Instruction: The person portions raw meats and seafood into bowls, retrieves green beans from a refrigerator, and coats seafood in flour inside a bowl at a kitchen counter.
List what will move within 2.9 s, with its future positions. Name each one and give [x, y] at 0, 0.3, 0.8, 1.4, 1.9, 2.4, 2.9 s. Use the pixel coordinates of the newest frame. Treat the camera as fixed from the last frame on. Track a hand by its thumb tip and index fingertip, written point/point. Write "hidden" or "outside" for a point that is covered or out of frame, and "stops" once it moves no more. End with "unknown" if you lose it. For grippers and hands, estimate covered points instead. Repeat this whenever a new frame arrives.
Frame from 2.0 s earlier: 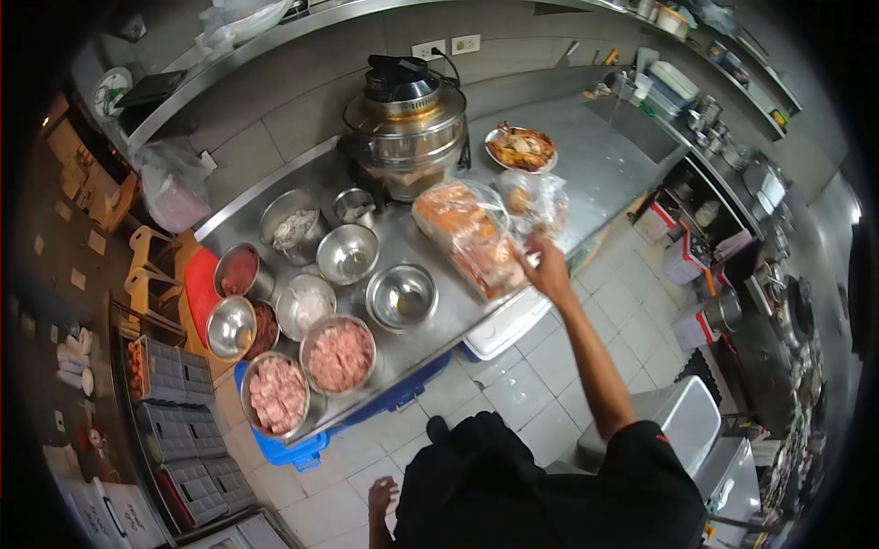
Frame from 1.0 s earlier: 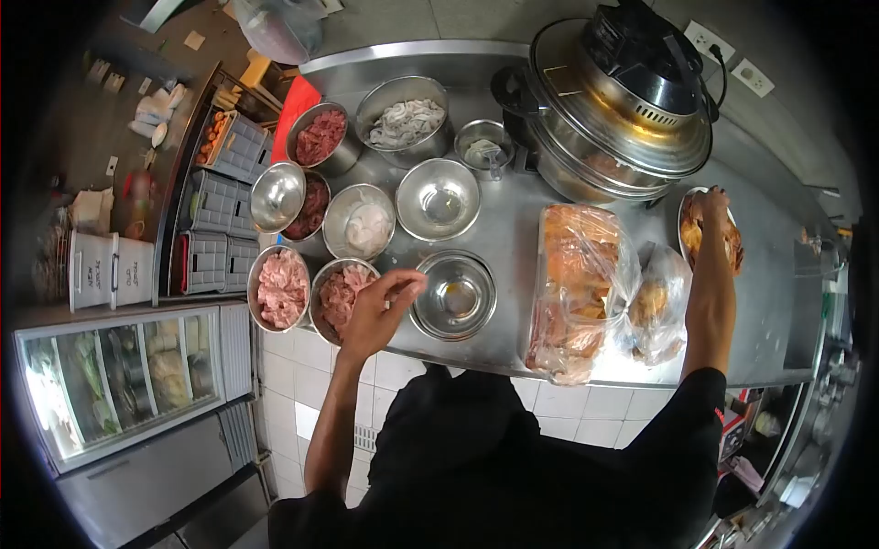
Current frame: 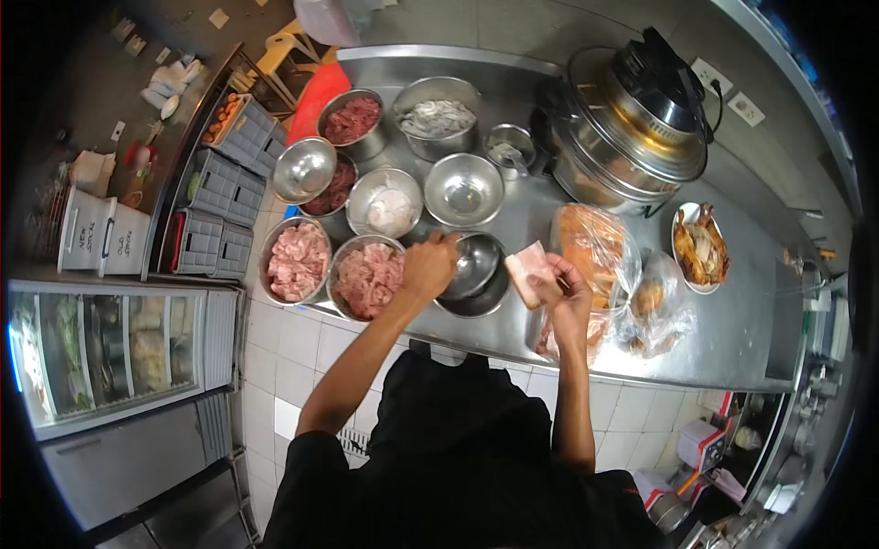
slab of pork belly: [530, 273] [534, 267] [385, 292] [221, 271] hidden hidden hidden
small steel bowl: [468, 265] [505, 288] [411, 304] [240, 268] hidden hidden hidden
wide steel mixing bowl: [305, 170] [305, 170] [305, 170] [244, 234] [247, 264] [268, 235] [263, 243]
portion of raw red meat slices: hidden hidden hidden hidden [324, 179] [291, 212] [257, 251]
left hand: [451, 247]/[456, 231] [466, 279]/[467, 250] [349, 304]/[346, 267] [221, 282]/[216, 268] [222, 278]/[228, 270] [240, 250]/[240, 241] [242, 261]/[242, 254]
right hand: [533, 278]/[547, 255] [536, 273]/[555, 250] [427, 211]/[432, 203] [262, 216]/[272, 219] [329, 186]/[319, 173] [242, 198]/[243, 192] [317, 188]/[311, 182]

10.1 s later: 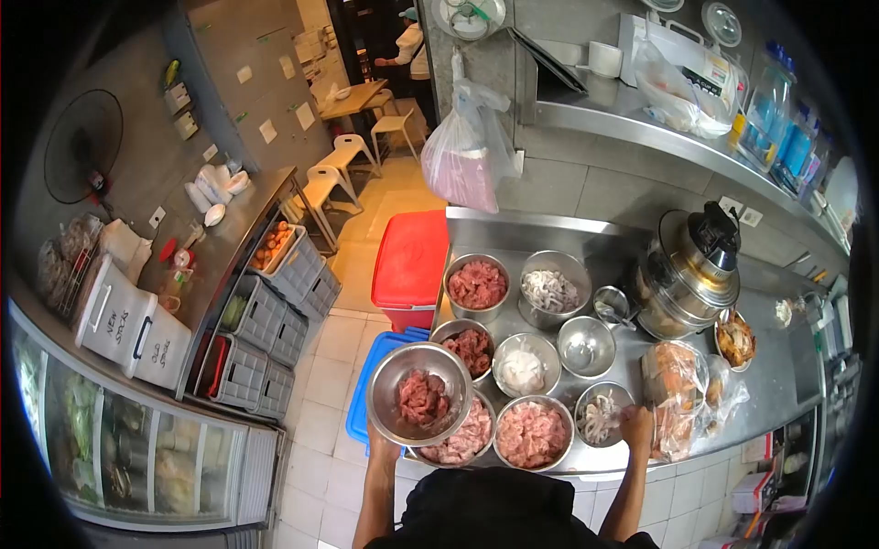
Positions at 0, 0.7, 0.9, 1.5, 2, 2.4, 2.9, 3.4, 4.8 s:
round steel bowl: [603, 414] [602, 414] [602, 414] [602, 414] [602, 414] [606, 416] [589, 525] outside [596, 430]
right hand: [613, 414]/[620, 410] [613, 397]/[612, 396] [633, 356]/[631, 356] [607, 358]/[610, 343] [587, 311]/[585, 297] [629, 419]/[636, 412] [574, 547]/outside outside [565, 292]/[571, 289]

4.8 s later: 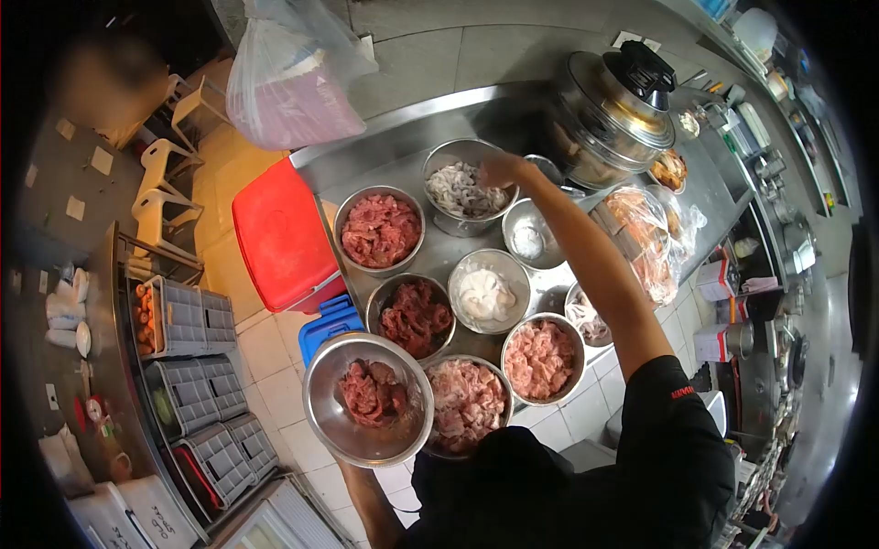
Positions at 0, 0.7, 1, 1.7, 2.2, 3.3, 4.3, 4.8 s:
round steel bowl: [588, 316] [588, 316] [588, 316] [636, 483] outside outside outside outside
raw squid strip: hidden [495, 169] [598, 256] hidden hidden hidden hidden hidden
right hand: [485, 184]/[489, 177] [506, 142]/[502, 142] [615, 252]/[613, 242] [633, 509]/[642, 501] outside outside outside outside

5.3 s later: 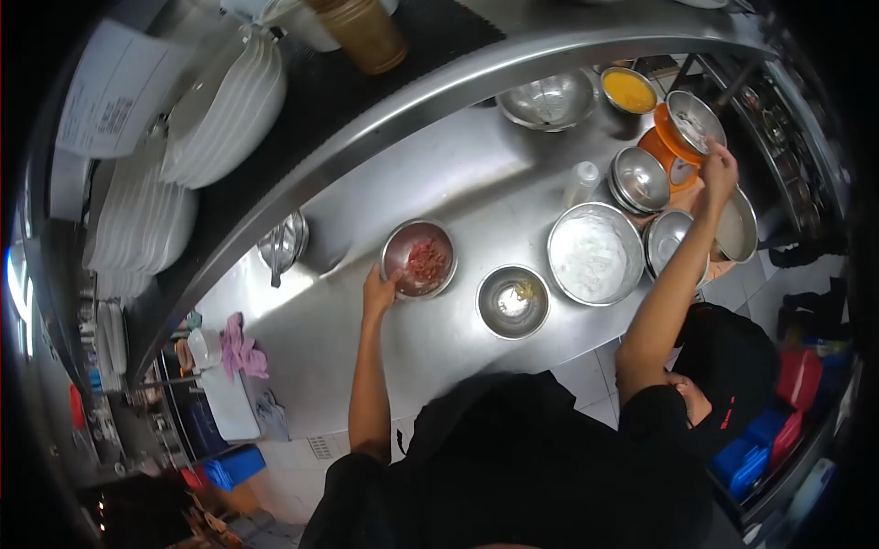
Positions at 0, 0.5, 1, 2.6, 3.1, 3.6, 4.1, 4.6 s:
slab of pork belly: hidden [422, 250] [422, 250] [375, 234] [366, 219] [357, 203] [287, 261] hidden
small steel bowl: hidden [421, 254] [419, 256] [377, 236] [370, 223] [362, 210] [287, 263] hidden
wide steel mixing bowl: [419, 259] [348, 302] [403, 333] [403, 333] [403, 333] [403, 333] hidden hidden
portion of raw red meat slices: [427, 259] [356, 298] [410, 330] [410, 330] [410, 330] [410, 330] hidden hidden
left hand: [392, 261]/[386, 262] [336, 318]/[331, 312] [356, 318]/[341, 307] [340, 420]/[332, 413] unknown
right hand: [706, 138]/[708, 148] [435, 251]/[461, 227] [623, 46]/[612, 46] [398, 239]/[409, 230] unknown

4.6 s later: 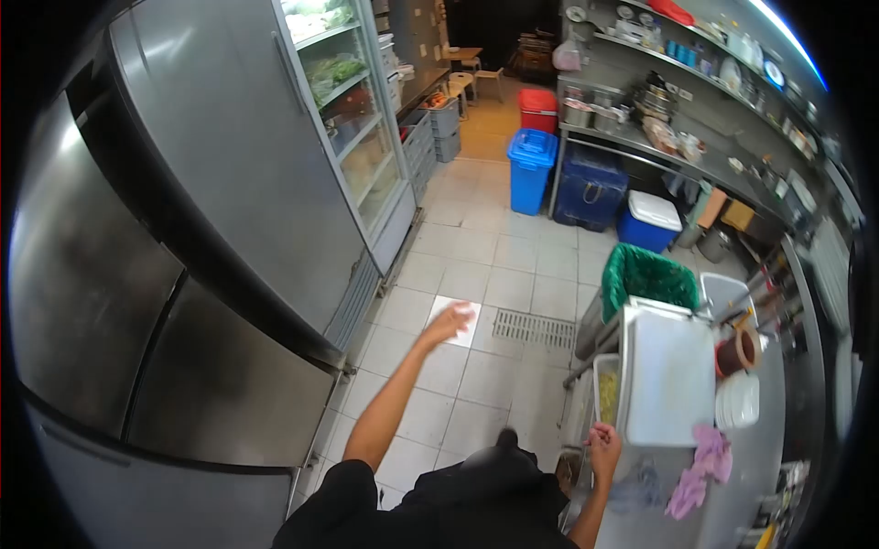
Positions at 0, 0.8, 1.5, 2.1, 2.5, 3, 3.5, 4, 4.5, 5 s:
glass refrigerator door: [350, 124] [346, 102] [393, 42] [399, 37] stops
handful of green beans: hidden hidden hidden hidden hidden hidden hidden [311, 75] [315, 74] [322, 59]
left hand: [472, 312]/[467, 301] [331, 131]/[309, 138] [394, 112]/[382, 102] [365, 92]/[357, 89] [326, 95]/[313, 84] [322, 92]/[313, 86] [322, 83]/[313, 77] [301, 87]/[296, 83] [323, 65]/[318, 64] [325, 59]/[324, 63]
right hand: [596, 426]/[598, 421] [482, 187]/[483, 187] [330, 83]/[328, 80] [327, 84]/[324, 87] [328, 95]/[325, 95] [321, 94]/[319, 94] [320, 80]/[316, 81] [313, 74]/[311, 77] [316, 74]/[313, 79] [326, 59]/[330, 61]

